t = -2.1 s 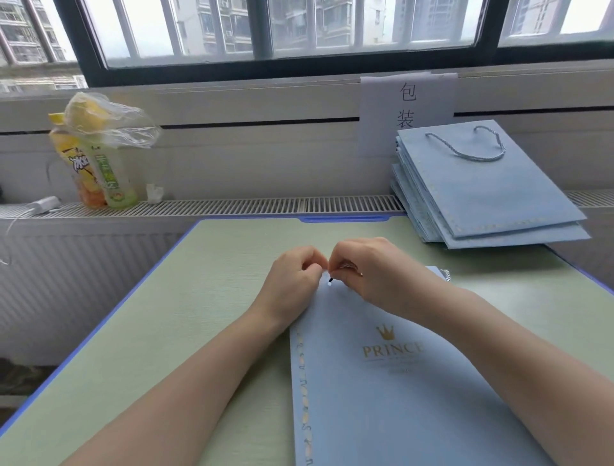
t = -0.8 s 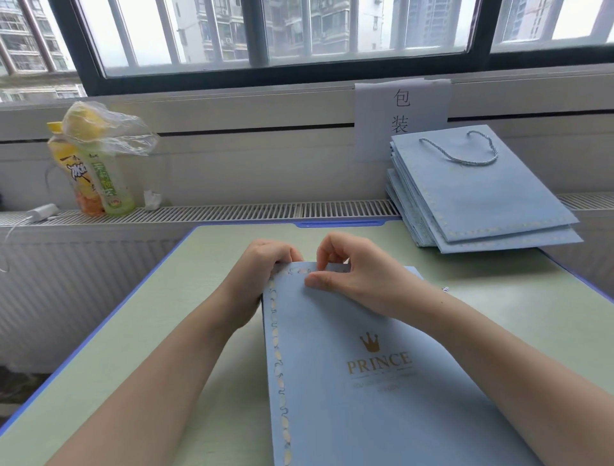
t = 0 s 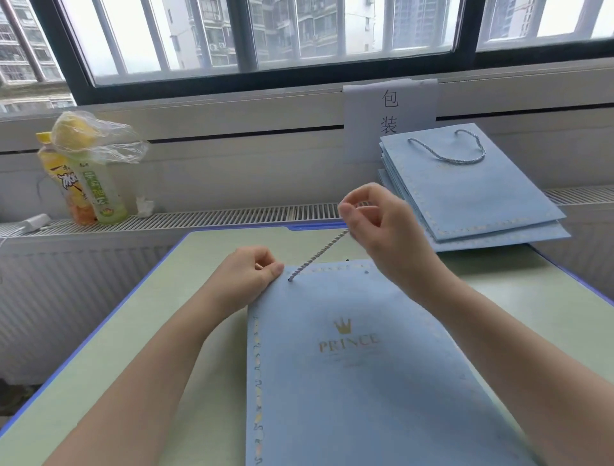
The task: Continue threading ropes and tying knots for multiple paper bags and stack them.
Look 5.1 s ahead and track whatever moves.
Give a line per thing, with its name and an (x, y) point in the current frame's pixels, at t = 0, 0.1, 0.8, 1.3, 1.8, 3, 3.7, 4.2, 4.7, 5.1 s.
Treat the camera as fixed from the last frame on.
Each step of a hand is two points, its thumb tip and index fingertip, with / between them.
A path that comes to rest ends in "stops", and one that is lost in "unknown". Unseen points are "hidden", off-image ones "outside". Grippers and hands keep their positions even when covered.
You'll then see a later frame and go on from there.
light blue paper bag: (365, 375) (345, 369) (360, 376) (353, 392) (354, 399) (351, 406) (354, 408) (354, 386) (304, 294) (265, 204)
twisted rope handle: (331, 244) (331, 239) (349, 243) (326, 349) (323, 329) (324, 332) (323, 342) (342, 264) (289, 270) (289, 270)
left hand: (281, 262)/(277, 276) (264, 264)/(260, 277) (289, 279)/(285, 277) (306, 279)/(308, 272) (304, 276)/(305, 278) (285, 286)/(309, 287) (293, 304)/(303, 304) (296, 282)/(294, 290) (214, 212)/(220, 228) (143, 198)/(177, 196)
right hand: (341, 205)/(343, 215) (376, 174)/(376, 185) (380, 175)/(369, 184) (317, 269)/(297, 273) (309, 257)/(310, 268) (302, 276)/(304, 296) (300, 287)/(304, 287) (342, 210)/(340, 208) (389, 184)/(381, 167) (339, 214)/(330, 201)

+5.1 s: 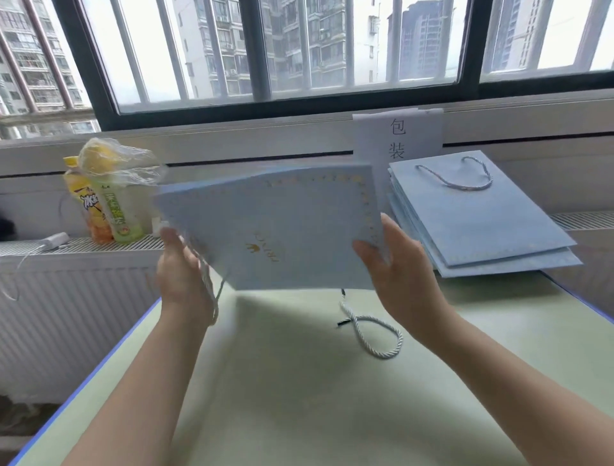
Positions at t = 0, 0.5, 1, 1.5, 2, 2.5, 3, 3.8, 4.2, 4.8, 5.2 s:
light blue paper bag: (283, 231) (262, 271) (312, 323) (383, 405) (381, 419) (382, 416) (374, 431) (371, 429) (368, 433) (370, 445) (357, 423)
twisted rope handle: (381, 346) (379, 344) (397, 224) (402, 320) (384, 319) (423, 368) (437, 342) (327, 298) (322, 299) (381, 350) (323, 301)
left hand: (166, 223)/(197, 220) (209, 257)/(210, 249) (239, 284)/(259, 282) (308, 300)/(315, 320) (331, 298)/(336, 306) (331, 285)/(327, 296) (336, 291)/(323, 309) (314, 292)/(300, 304) (312, 286)/(305, 304) (316, 294)/(317, 320) (305, 275)/(286, 300)
right hand: (354, 241)/(346, 229) (350, 305)/(357, 288) (413, 222)/(401, 212) (374, 267)/(342, 269) (351, 275)/(325, 274) (333, 281)/(334, 290) (330, 280)/(334, 283) (322, 288)/(331, 292) (315, 289)/(323, 293) (307, 321)/(316, 303) (315, 303)/(326, 302)

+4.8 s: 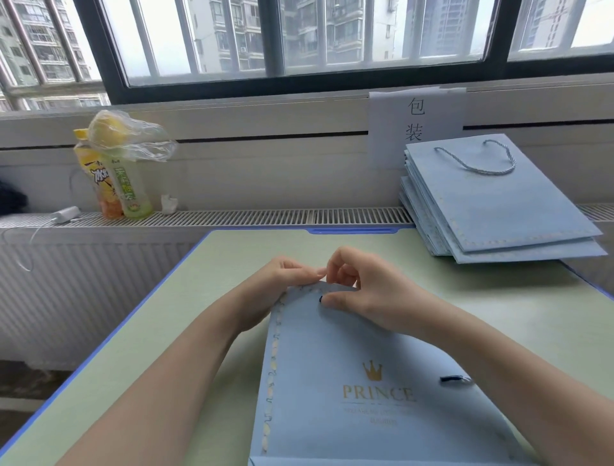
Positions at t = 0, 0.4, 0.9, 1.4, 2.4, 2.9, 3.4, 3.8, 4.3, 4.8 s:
light blue paper bag: (379, 423) (365, 401) (335, 381) (333, 384) (349, 420) (315, 440) (304, 449) (357, 424) (336, 403) (316, 316)
twisted rope handle: (393, 331) (335, 281) (346, 244) (374, 281) (304, 318) (303, 326) (312, 327) (312, 313) (294, 328) (315, 263)
left hand: (328, 273)/(328, 299) (317, 255)/(296, 279) (275, 278)/(242, 290) (313, 283)/(310, 281) (302, 294)/(316, 304) (308, 321)/(324, 325) (322, 316)/(338, 312) (302, 294)/(309, 291) (285, 293)/(295, 288) (237, 216)/(247, 205)
right hand: (318, 300)/(328, 282) (326, 283)/(338, 282) (409, 187)/(396, 196) (388, 205)/(377, 216) (336, 296)/(326, 306) (307, 311)/(318, 302) (309, 307)/(318, 298) (331, 294)/(340, 289) (310, 316)/(309, 317) (390, 268)/(404, 233)

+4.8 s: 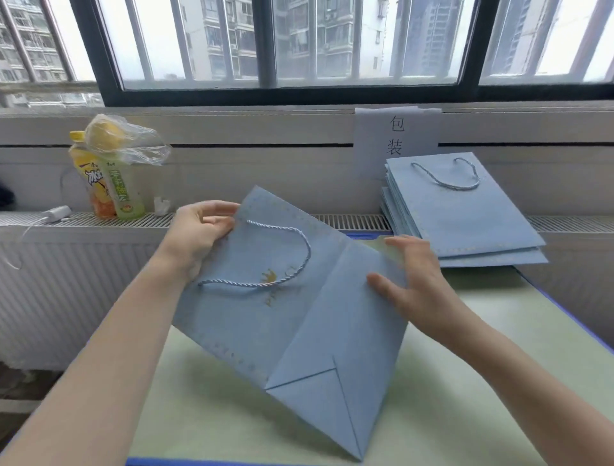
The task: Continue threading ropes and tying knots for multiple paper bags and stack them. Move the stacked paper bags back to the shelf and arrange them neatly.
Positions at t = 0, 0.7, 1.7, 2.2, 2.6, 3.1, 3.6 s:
light blue paper bag: (302, 312) (431, 178) hidden hidden hidden hidden hidden
stack of light blue paper bags: (460, 211) (460, 211) (450, 223) (435, 221) (444, 231) (432, 240) (351, 230)
left hand: (233, 223)/(243, 213) (359, 136)/(413, 148) (417, 192)/(422, 210) (402, 216)/(381, 208) (396, 249)/(380, 211) (382, 232)/(366, 201) (306, 186)/(319, 203)
right hand: (367, 271)/(380, 241) (498, 239)/(458, 203) (483, 207)/(481, 222) (502, 258)/(481, 225) (513, 280)/(483, 249) (521, 243)/(468, 215) (383, 184)/(372, 195)

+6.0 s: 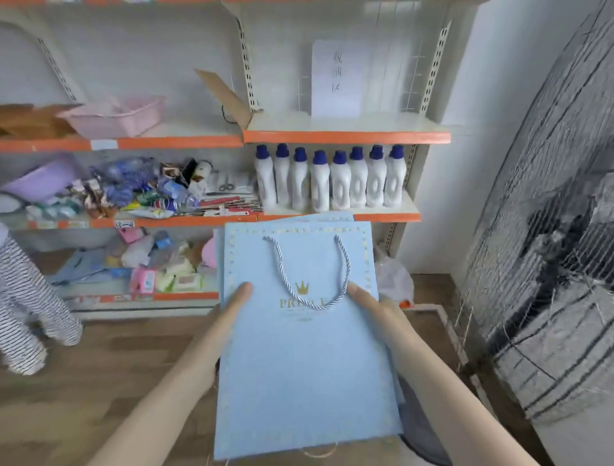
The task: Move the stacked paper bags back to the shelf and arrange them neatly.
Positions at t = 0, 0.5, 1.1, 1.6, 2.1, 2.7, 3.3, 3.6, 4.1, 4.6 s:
stack of light blue paper bags: (305, 331) (285, 185) (290, 103) (307, 102) (319, 96) (343, 95) (384, 73) (385, 80) (383, 101) (383, 113)
right hand: (345, 287)/(341, 291) (310, 153)/(308, 163) (311, 86)/(311, 102) (323, 86)/(324, 103) (335, 84)/(339, 98) (356, 81)/(366, 96) (398, 79)/(398, 76) (396, 84)/(398, 80) (398, 97)/(402, 102) (397, 101)/(401, 110)

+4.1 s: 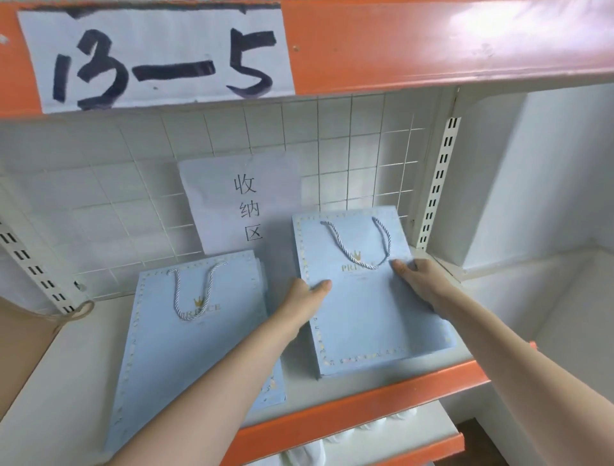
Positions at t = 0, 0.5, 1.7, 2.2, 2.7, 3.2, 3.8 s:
stack of light blue paper bags: (369, 288) (367, 293) (354, 303) (354, 303) (346, 303) (346, 300) (343, 291)
stack of light blue paper bags: (197, 336) (212, 333) (201, 291) (226, 325) (221, 327) (212, 329) (212, 329)
left hand: (329, 282)/(318, 292) (177, 306)/(172, 281) (142, 327)/(142, 297) (182, 323)/(187, 330) (183, 320)/(185, 333) (170, 326)/(142, 328) (296, 292)/(288, 271)
right hand: (392, 260)/(408, 278) (390, 263)/(401, 276) (227, 296)/(249, 267) (391, 267)/(401, 261) (375, 280)/(392, 295) (307, 277)/(308, 255) (383, 259)/(393, 252)

